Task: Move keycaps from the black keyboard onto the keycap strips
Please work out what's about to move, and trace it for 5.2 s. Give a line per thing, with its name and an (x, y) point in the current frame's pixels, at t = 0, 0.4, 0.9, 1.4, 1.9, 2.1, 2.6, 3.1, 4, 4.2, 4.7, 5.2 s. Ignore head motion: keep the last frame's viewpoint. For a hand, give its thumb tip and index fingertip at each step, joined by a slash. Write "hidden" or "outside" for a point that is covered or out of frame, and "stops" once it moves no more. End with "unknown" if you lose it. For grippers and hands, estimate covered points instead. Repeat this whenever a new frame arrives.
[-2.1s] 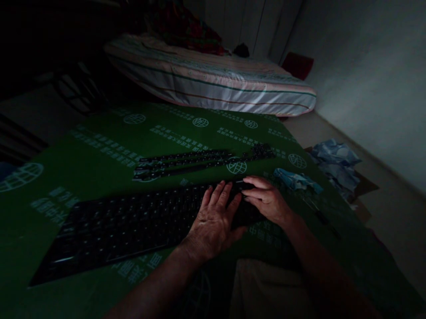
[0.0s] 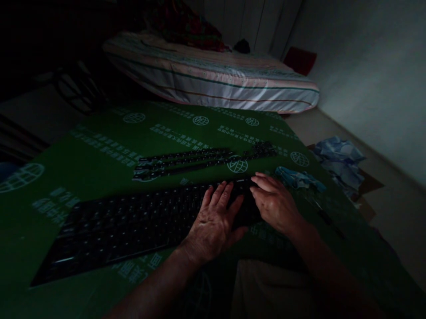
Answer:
black keycap: hidden hidden hidden (260, 183) (265, 177) (267, 175) (264, 151) (258, 146) (255, 146) (255, 145) hidden hidden
right hand: (255, 196)/(246, 192) (248, 201)/(243, 199) (252, 193)/(245, 191) (263, 183)/(254, 180) (270, 180)/(259, 176) (272, 177)/(262, 173) (266, 154)/(261, 151) (258, 146)/(256, 145) (254, 144)/(252, 145) (256, 142)/(253, 143) stops

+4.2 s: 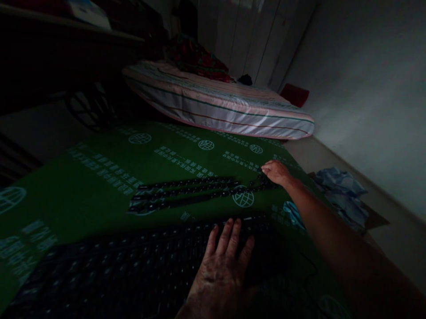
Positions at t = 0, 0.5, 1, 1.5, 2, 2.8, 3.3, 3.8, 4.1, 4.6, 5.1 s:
left hand: (249, 288)/(254, 241) (249, 290)/(254, 240) (251, 287)/(254, 240) (262, 286)/(255, 239) (261, 286)/(255, 239) (260, 285)/(255, 239) (264, 297)/(261, 276) outside/(269, 300) outside/(270, 300) (270, 300)/(267, 278) (267, 295)/(268, 278)
right hand: (263, 170)/(260, 171) (260, 172)/(258, 168) (261, 170)/(260, 168) (264, 226)/(259, 225) (263, 236)/(257, 236) (264, 238)/(255, 237) (265, 238)/(255, 235) (267, 241)/(258, 238) (267, 241)/(257, 238) (265, 240)/(257, 238) (267, 249)/(258, 236)

